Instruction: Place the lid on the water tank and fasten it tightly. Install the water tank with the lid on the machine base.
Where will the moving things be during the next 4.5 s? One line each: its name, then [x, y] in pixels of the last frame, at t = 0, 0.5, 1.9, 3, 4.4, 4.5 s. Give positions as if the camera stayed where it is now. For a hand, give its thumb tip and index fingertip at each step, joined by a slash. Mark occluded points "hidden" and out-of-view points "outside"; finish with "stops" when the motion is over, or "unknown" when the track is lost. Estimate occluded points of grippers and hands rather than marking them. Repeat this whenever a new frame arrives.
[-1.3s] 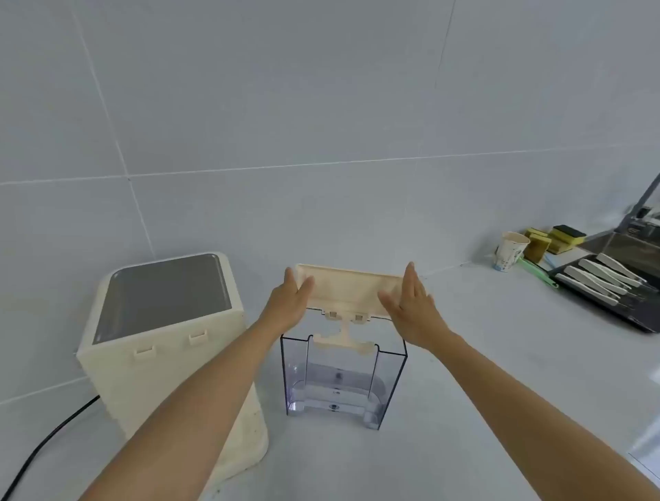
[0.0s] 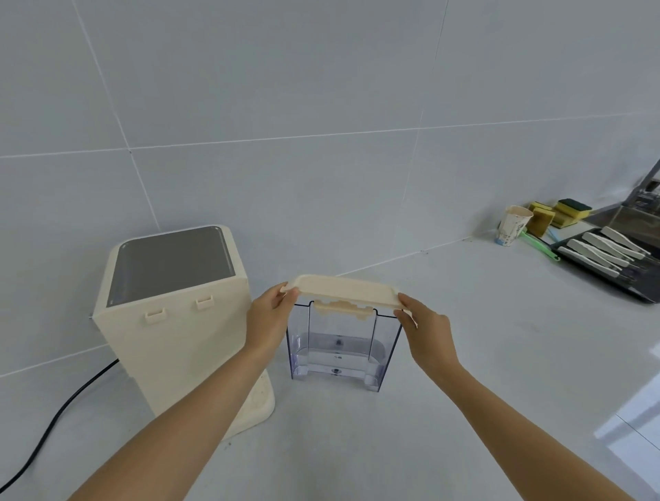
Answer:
cream plastic tank lid: [345, 290] [343, 296] [359, 304] [339, 301] stops
clear plastic water tank: [341, 345] [341, 345] [355, 373] [345, 352] [341, 354] [337, 357]
left hand: [294, 286]/[296, 282] [287, 296]/[300, 316] [355, 286]/[337, 278] [332, 317]/[329, 288] [322, 356]/[297, 312] [319, 361]/[293, 313]
right hand: [400, 306]/[399, 291] [399, 302]/[391, 294] [379, 304]/[390, 326] [362, 274]/[368, 282] [365, 359]/[373, 324] [364, 360]/[369, 325]

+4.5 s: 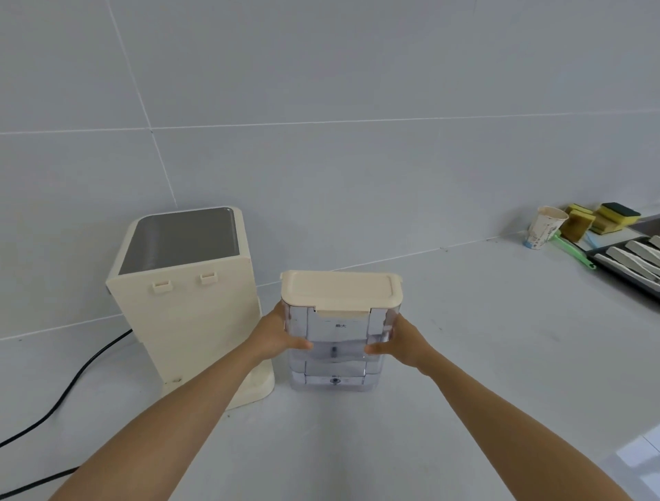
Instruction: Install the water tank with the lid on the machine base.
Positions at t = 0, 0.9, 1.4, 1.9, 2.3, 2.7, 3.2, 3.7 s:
cream plastic tank lid: [341, 290] [172, 221] [184, 239] [192, 252] [195, 269] [199, 284] stops
clear plastic water tank: [337, 345] [185, 300] [191, 315] [195, 324] [199, 337] [202, 346] stops
left hand: [316, 346]/[296, 297] [146, 314]/[116, 268] [150, 326]/[126, 282] [156, 333]/[135, 286] [160, 348]/[146, 302] [166, 357]/[149, 310] [167, 357]/[147, 314] [167, 355]/[140, 309]
right hand: [362, 350]/[371, 316] [220, 299]/[237, 275] [222, 307]/[234, 283] [222, 317]/[238, 285] [224, 329]/[242, 295] [226, 339]/[242, 304] [228, 342]/[246, 306] [228, 341]/[248, 308]

